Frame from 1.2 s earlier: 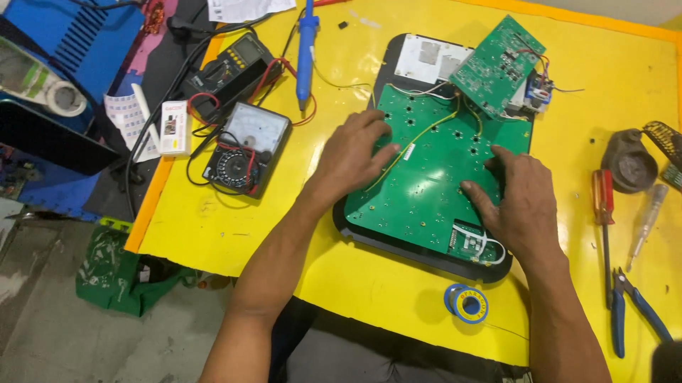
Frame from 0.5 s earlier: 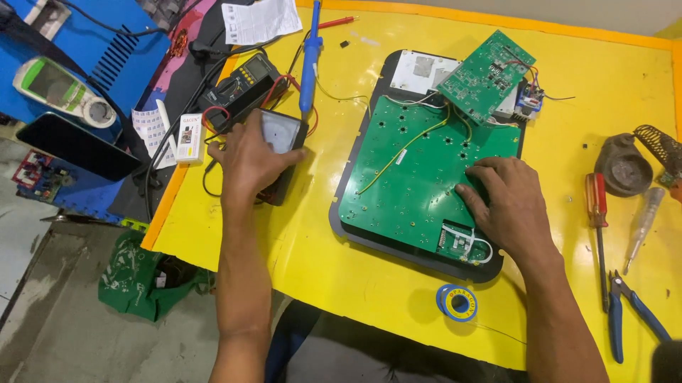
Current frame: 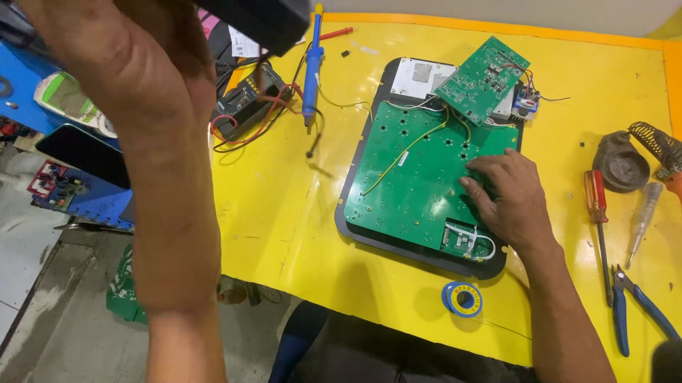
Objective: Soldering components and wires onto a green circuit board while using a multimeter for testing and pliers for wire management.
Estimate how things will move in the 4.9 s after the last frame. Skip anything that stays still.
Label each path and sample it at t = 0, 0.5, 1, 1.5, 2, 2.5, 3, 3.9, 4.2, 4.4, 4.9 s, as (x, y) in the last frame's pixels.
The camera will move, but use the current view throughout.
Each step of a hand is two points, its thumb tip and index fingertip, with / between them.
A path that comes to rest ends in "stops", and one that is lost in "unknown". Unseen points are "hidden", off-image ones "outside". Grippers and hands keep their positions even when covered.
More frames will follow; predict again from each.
black analog multimeter: (261, 19) (298, 84) (322, 126) (339, 155) (325, 141) stops
red test probe with lead: hidden (434, 102) (479, 132) (508, 194) (468, 226) (404, 163) (405, 162) (339, 112) (416, 162) (424, 166) (308, 102)
black test probe with lead: (314, 144) (363, 246) (492, 135) (532, 166) (478, 225) (477, 189) (479, 169) (497, 178) (479, 234) (430, 219) (523, 148)
left hand: (138, 15)/outside outside unknown
right hand: (461, 182)/(466, 167) (312, 221)/(334, 210) (495, 139)/(484, 153) (528, 134)/(524, 144) (458, 238)/(469, 202) (492, 163)/(470, 165) (459, 172)/(466, 153) (492, 165)/(493, 141) (466, 257)/(452, 197) (418, 221)/(410, 171) (520, 159)/(525, 146)

